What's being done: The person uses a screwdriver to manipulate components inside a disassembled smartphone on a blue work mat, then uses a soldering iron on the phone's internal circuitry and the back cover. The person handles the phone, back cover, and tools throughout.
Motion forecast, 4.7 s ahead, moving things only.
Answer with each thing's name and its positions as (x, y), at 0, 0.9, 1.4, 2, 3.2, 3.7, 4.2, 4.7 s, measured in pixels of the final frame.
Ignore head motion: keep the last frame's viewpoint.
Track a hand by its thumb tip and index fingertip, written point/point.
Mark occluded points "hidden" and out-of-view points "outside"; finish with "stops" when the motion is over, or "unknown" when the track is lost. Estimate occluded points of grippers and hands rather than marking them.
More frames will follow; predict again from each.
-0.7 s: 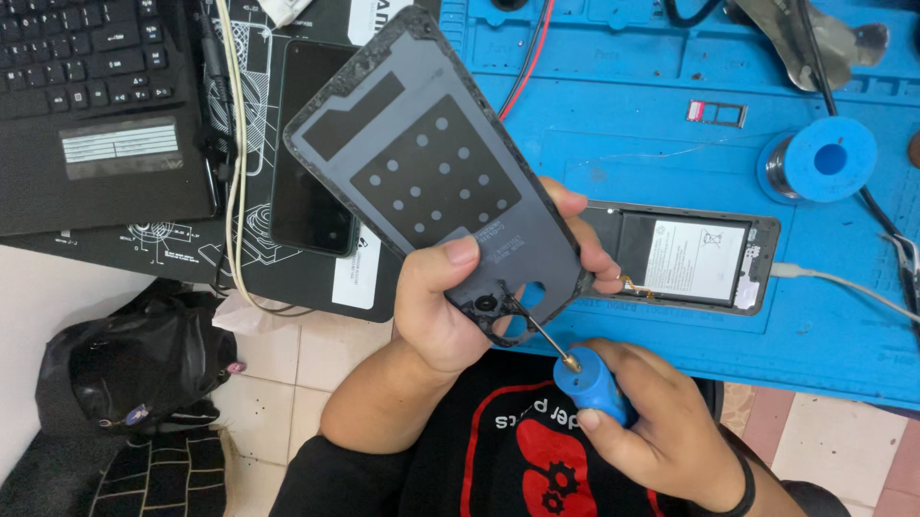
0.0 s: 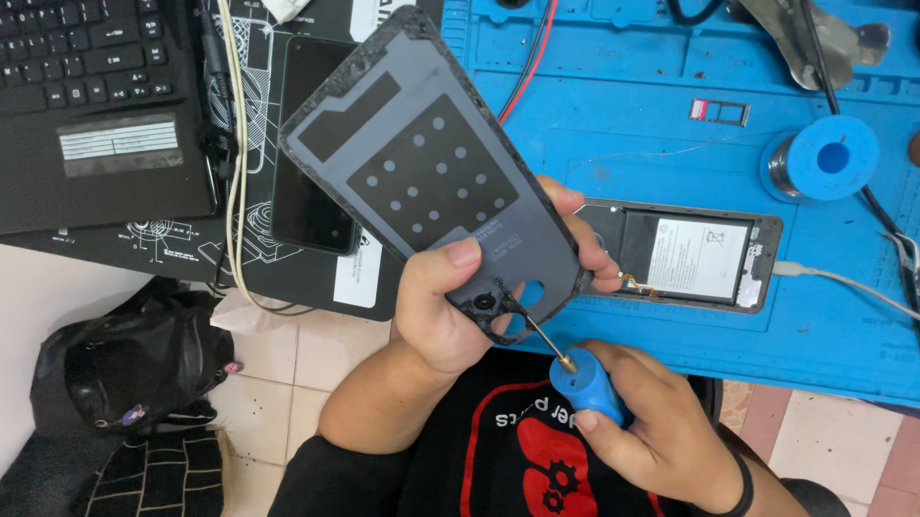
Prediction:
gray phone back cover: (428, 175) (409, 198) (469, 171) (481, 199) (451, 168) (442, 165) (419, 141) (389, 132)
blue rotary tool with metal tip: (582, 381) (575, 376) (585, 374) (597, 388) (577, 367) (579, 365) (563, 385) (542, 379)
left hand: (466, 247)/(567, 219) (488, 259)/(541, 186) (498, 243)/(585, 207) (513, 261)/(575, 218) (467, 219)/(557, 230) (462, 218)/(558, 215) (432, 176)/(528, 154) (405, 165)/(501, 133)
right hand: (579, 413)/(579, 356) (571, 409)/(572, 355) (581, 411)/(577, 355) (599, 428)/(599, 360) (570, 402)/(578, 348) (576, 400)/(577, 338) (599, 399)/(522, 367) (581, 418)/(502, 380)

